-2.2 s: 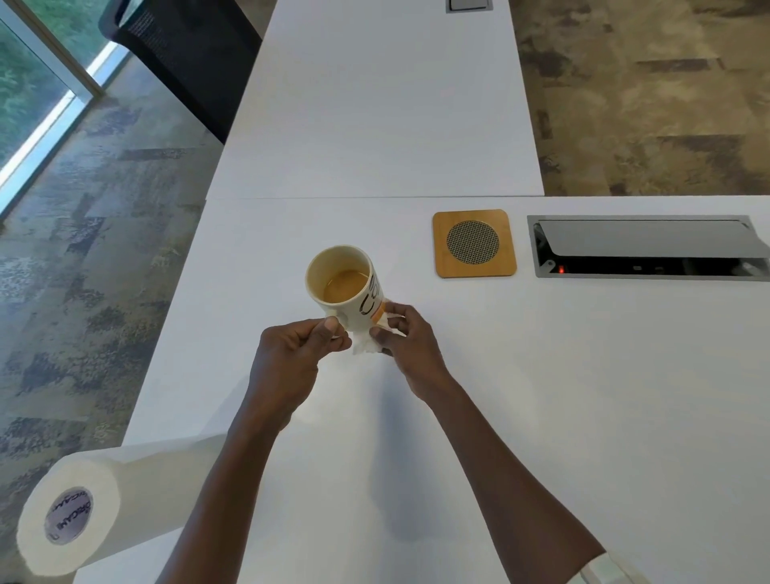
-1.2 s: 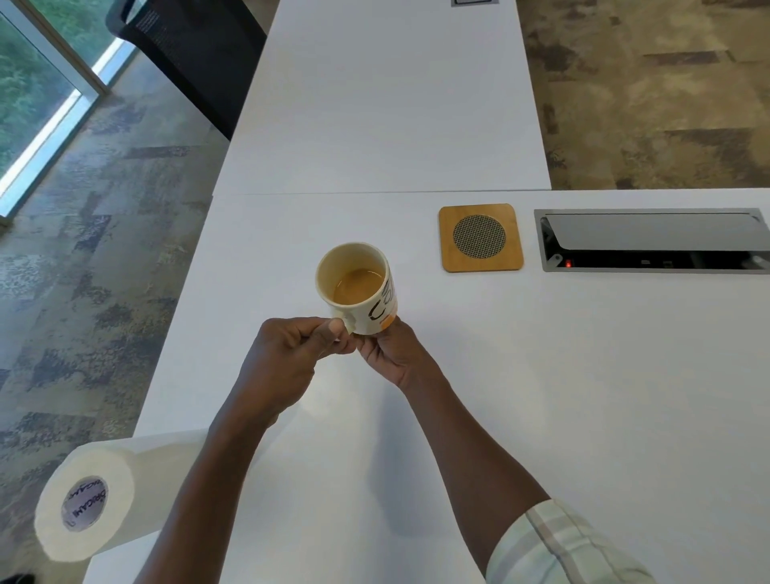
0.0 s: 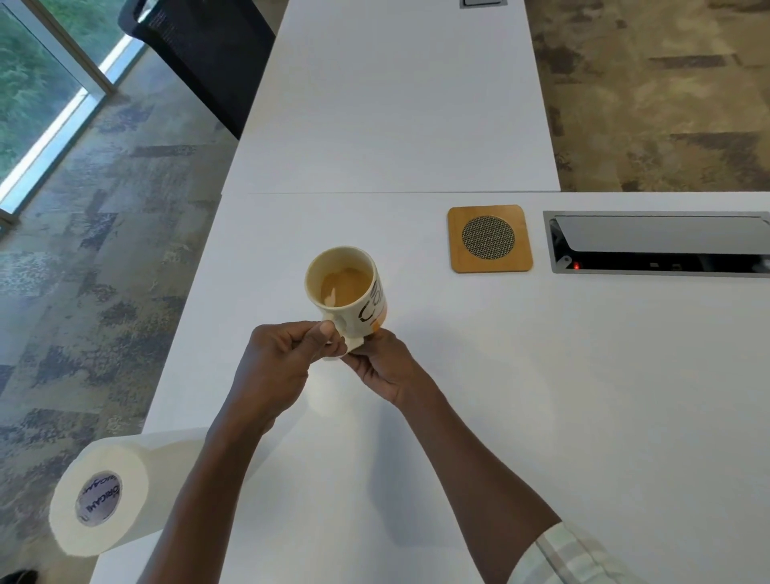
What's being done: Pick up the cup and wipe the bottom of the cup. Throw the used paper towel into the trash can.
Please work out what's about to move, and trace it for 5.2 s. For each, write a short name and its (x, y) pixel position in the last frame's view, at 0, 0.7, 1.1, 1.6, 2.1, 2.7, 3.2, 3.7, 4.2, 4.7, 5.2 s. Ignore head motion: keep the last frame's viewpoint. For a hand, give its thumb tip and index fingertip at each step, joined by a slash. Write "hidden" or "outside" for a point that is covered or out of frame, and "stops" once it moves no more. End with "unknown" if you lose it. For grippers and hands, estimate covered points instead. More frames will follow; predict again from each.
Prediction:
cream coffee mug with lettering: (345, 290) (338, 295) (315, 291) (305, 288) stops
crumpled stained paper towel: (354, 344) (371, 342) (381, 340) (434, 352) (456, 355) (456, 356) (434, 359) (456, 374) (428, 469) outside outside
left hand: (331, 324)/(345, 331) (323, 327)/(339, 337) (310, 321)/(317, 327) (306, 313)/(314, 317) (303, 314)/(312, 317) (302, 316)/(308, 317) (420, 385)/(427, 365) (440, 383)/(442, 372) (419, 484)/(425, 480) outside outside
right hand: (341, 347)/(335, 321) (326, 345)/(318, 317) (377, 353)/(365, 333) (433, 362)/(420, 336) (454, 366)/(442, 339) (452, 367)/(440, 339) (429, 374)/(418, 343) (475, 372)/(441, 372) (430, 479)/(419, 472) outside outside

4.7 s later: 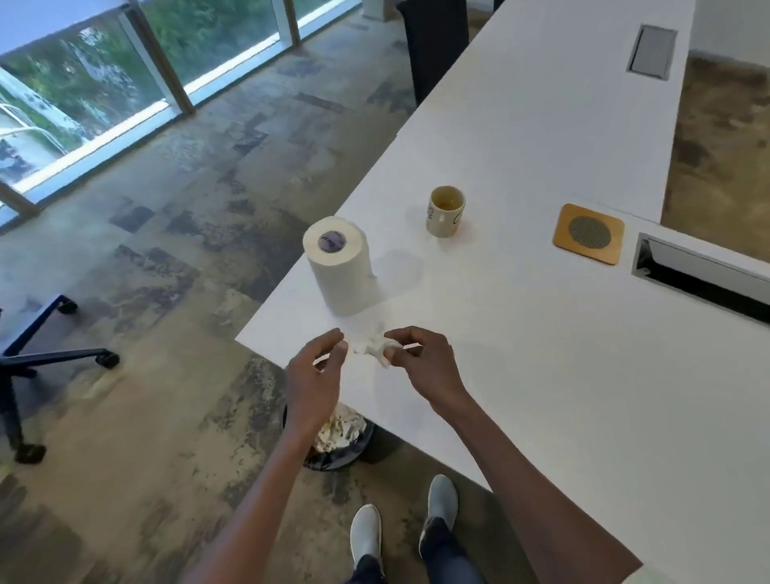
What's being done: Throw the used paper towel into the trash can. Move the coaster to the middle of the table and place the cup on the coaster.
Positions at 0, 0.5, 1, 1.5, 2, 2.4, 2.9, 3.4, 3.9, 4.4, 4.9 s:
crumpled stained paper towel: (378, 349) (287, 409) hidden hidden hidden hidden hidden hidden hidden hidden hidden
square wooden coaster with mesh center: (588, 234) (588, 234) (588, 234) (588, 234) (588, 234) (588, 234) (588, 234) (594, 232) (590, 235) (575, 264) (558, 304)
left hand: (340, 342)/(341, 329) (209, 380)/(197, 371) (222, 364)/(212, 355) (319, 339)/(312, 324) (490, 281)/(478, 267) (553, 247)/(542, 239) (561, 231)/(550, 222) (558, 235)/(565, 231) (555, 236)/(559, 223) (538, 263)/(538, 250) (522, 302)/(522, 290)
right hand: (387, 352)/(384, 341) (302, 398)/(299, 376) (326, 373)/(318, 370) (405, 374)/(397, 368) (574, 342)/(567, 333) (630, 301)/(624, 294) (634, 265)/(631, 263) (609, 254)/(623, 255) (605, 263)/(621, 256) (591, 294)/(610, 283) (574, 338)/(592, 326)

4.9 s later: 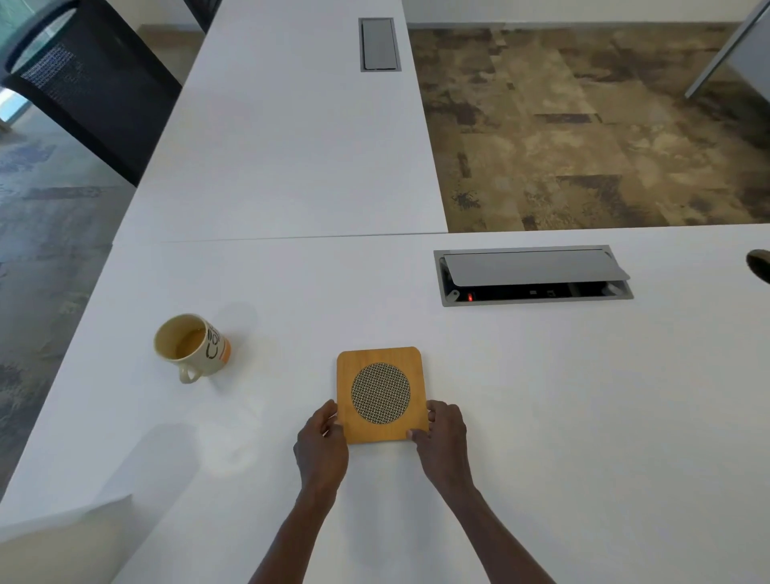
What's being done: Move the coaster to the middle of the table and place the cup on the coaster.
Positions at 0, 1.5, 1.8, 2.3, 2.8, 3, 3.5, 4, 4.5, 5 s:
cream coffee mug with lettering: (192, 344) (192, 344) (190, 343) (191, 343) (192, 342) (199, 337) (293, 355) (365, 384) (380, 391) (379, 392)
left hand: (335, 425)/(332, 402) (188, 374)/(156, 385) (172, 366)/(188, 375) (184, 367)/(190, 368) (183, 370)/(180, 363) (189, 370)/(187, 362) (278, 391)/(273, 375) (354, 422)/(359, 405) (375, 428)/(373, 413) (373, 429)/(372, 418)
right hand: (412, 433)/(425, 404) (392, 416)/(409, 386) (336, 394)/(337, 379) (224, 348)/(216, 327) (228, 350)/(205, 326) (239, 353)/(212, 323) (335, 374)/(307, 339) (413, 407)/(385, 375) (429, 411)/(398, 378) (427, 415)/(398, 380)

